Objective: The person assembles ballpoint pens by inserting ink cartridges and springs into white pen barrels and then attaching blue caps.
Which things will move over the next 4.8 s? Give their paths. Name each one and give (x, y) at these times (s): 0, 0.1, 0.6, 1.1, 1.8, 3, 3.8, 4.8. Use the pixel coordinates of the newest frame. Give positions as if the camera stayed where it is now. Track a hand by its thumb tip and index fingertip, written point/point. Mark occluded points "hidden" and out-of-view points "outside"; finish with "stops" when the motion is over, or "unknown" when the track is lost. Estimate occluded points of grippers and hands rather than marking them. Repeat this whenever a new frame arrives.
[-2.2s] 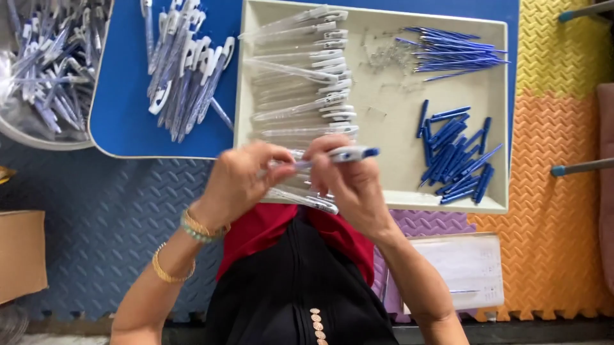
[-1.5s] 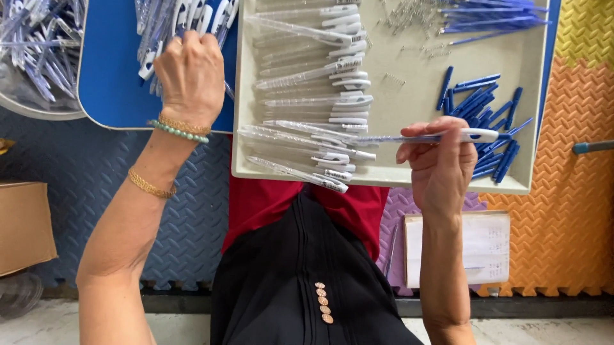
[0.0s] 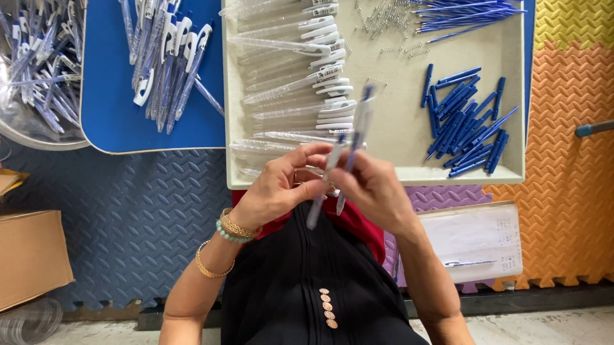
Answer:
assembled blue and white pen: (356, 146) (362, 151) (415, 169) (361, 175) (333, 210) (396, 203) (385, 157) (433, 104)
clear pen barrel with white clip: (326, 182) (326, 188) (322, 200) (299, 172) (302, 172) (313, 208) (323, 218) (327, 228)
blue plastic pen plunger: hidden hidden hidden hidden hidden hidden (341, 171) (385, 158)
left hand: (332, 185)/(335, 145) (326, 189)/(333, 151) (324, 200)/(337, 170) (305, 168)/(313, 140) (317, 178)/(324, 144) (324, 213)/(324, 176) (334, 225)/(339, 186) (342, 221)/(351, 164)
right hand: (330, 170)/(332, 170) (335, 172)/(336, 174) (356, 174)/(366, 169) (341, 214)/(335, 205) (327, 235)/(339, 261) (328, 198)/(344, 195) (348, 175)/(331, 164) (407, 126)/(403, 135)

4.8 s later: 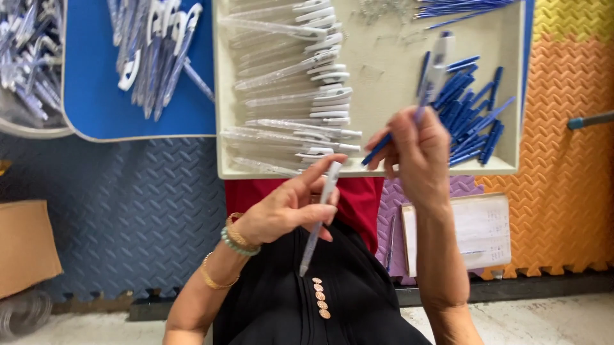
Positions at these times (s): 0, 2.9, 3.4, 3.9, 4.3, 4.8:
assembled blue and white pen: (428, 93) hidden hidden (439, 112) (477, 112) (417, 144)
clear pen barrel with white clip: (319, 218) (257, 85) (281, 85) hidden hidden hidden
clear pen barrel with white clip: hidden hidden hidden hidden (168, 43) (294, 46)
left hand: (334, 212)/(344, 154) (272, 77)/(278, 73) (280, 81)/(289, 77) (176, 59)/(163, 41) (162, 66)/(161, 55) (299, 83)/(301, 46)

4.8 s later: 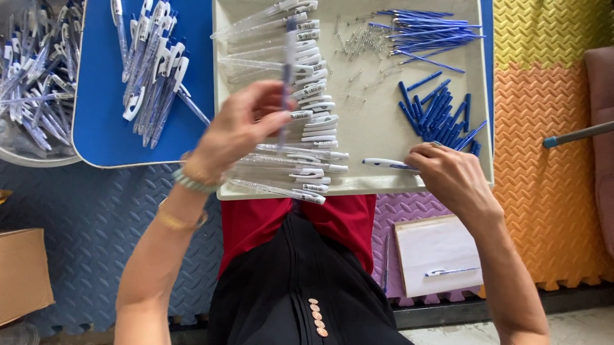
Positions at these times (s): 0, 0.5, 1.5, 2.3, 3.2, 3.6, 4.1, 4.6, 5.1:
assembled blue and white pen: (400, 165) (382, 158) (417, 158) (408, 168) (384, 101) (477, 61) (512, 86) (495, 77) (480, 121)
clear pen barrel with white clip: (287, 84) (323, 95) (320, 160) (318, 174) (317, 190) (325, 203) (339, 205) (353, 153) (338, 153)
blue plastic pen plunger: hidden hidden hidden hidden (348, 134) (420, 95) (441, 119) (439, 113) (449, 127)
thin blue ink cartridge: hidden hidden hidden hidden hidden (379, 133) (395, 146) (392, 142) (387, 137)
left hand: (292, 115)/(293, 84) (323, 116)/(329, 91) (316, 156)/(330, 134) (318, 175)/(330, 142) (322, 186)/(340, 146) (330, 196)/(353, 155) (349, 200)/(379, 162) (377, 167)/(388, 124) (358, 164)/(368, 121)
right hand: (422, 166)/(412, 166) (401, 157)/(388, 153) (359, 150)/(376, 146) (342, 160)/(358, 159) (351, 117)/(345, 127) (454, 68)/(441, 77) (490, 92)/(477, 97) (475, 86)/(468, 92) (463, 107)/(461, 113)

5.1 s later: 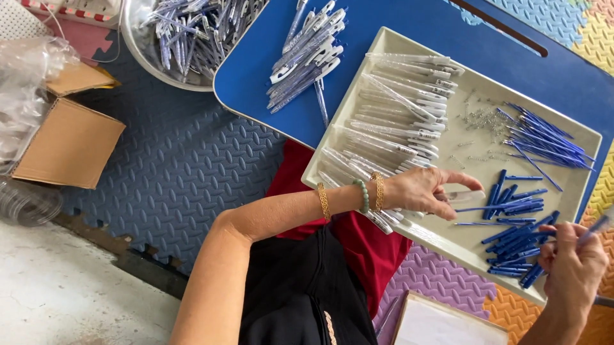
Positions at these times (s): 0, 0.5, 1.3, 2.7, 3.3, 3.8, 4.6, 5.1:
assembled blue and white pen: (576, 244) (574, 202) (593, 192) (476, 205) (450, 239) (448, 244) (458, 256) (458, 256)
clear pen barrel with white clip: (436, 200) (447, 195) (390, 155) hidden hidden hidden hidden hidden
blue plastic pen plunger: (539, 234) (525, 202) hidden hidden hidden hidden hidden hidden
left hand: (454, 219)/(479, 189) (467, 212)/(493, 186) (395, 166)/(414, 155) (389, 213)/(419, 191) (275, 74)/(283, 61) (265, 94)/(282, 61) (313, 108)/(313, 79) (306, 92)/(308, 84)
right hand: (564, 224)/(559, 228) (524, 198)/(512, 200) (566, 190)/(571, 187) (471, 212)/(481, 200) (444, 242)/(455, 229) (440, 248)/(450, 234) (446, 254)/(455, 243) (448, 255)/(457, 243)

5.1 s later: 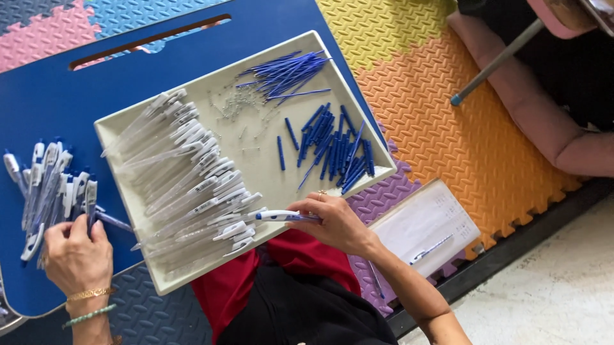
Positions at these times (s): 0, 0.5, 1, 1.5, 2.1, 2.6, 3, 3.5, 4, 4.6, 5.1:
assembled blue and white pen: (296, 218) (296, 221) (294, 220) (293, 218) (314, 192) (307, 193) (311, 201) (294, 255) (277, 188) (276, 185) (292, 156)
clear pen barrel with white clip: hidden hidden hidden (64, 224) (234, 221) (244, 227) (249, 225) (238, 225) (242, 244) (245, 261) (244, 271)
assembled blue and white pen: (110, 219) (111, 220) (108, 235) (103, 231) stops
blue plastic pen plunger: hidden hidden hidden hidden hidden hidden hidden hidden hidden (258, 213) (271, 190)
left hand: (96, 224)/(87, 219) (119, 213)/(86, 209) (106, 222)/(77, 211) (72, 227)/(58, 219) (227, 219)/(242, 198) (236, 221)/(249, 199) (243, 217)/(253, 197) (230, 220)/(245, 198) (244, 237)/(254, 209) (248, 251)/(251, 209) (249, 253)/(262, 220)
right hand: (290, 225)/(285, 211) (291, 230)/(286, 214) (292, 230)/(286, 212) (292, 229)/(287, 212) (270, 205)/(279, 198) (260, 206)/(270, 198) (260, 212)/(270, 205) (249, 238)/(249, 243) (255, 203)/(239, 200) (259, 194)/(254, 205) (269, 169)/(270, 176)

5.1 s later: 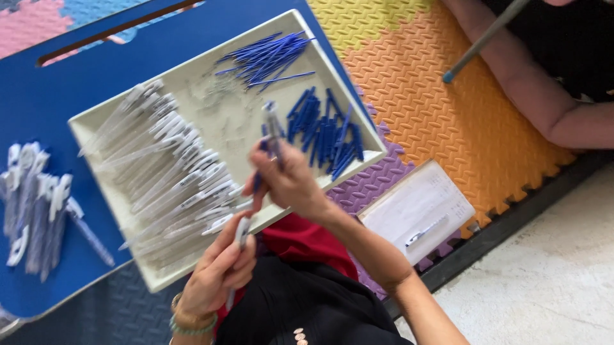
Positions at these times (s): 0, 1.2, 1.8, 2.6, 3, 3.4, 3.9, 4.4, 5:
assembled blue and white pen: (276, 144) (277, 160) (289, 153) (310, 56) (263, 125) (250, 114) (280, 80) (286, 79) (275, 162)
clear pen barrel with white clip: (236, 264) (205, 207) (180, 209) (190, 206) (183, 174) (137, 157) (147, 200) (152, 197) hidden
thin blue ink cartridge: hidden hidden (264, 170) (250, 88) (244, 91) (244, 91) (265, 98) (267, 92) (269, 84)
left hand: (240, 245)/(252, 211) (235, 201)/(242, 185) (219, 203)/(229, 174) (191, 183)/(210, 167) (220, 168)/(220, 152) (172, 148)/(177, 152) (203, 203)/(174, 165) (238, 228)/(214, 186) (161, 229)/(130, 198)
right hand: (253, 159)/(255, 166) (257, 164)/(244, 174) (267, 163)/(258, 158) (285, 48)/(286, 55) (244, 119)/(230, 126) (227, 127)/(227, 135) (278, 96)/(273, 84) (281, 82)/(304, 94) (262, 173)/(255, 142)

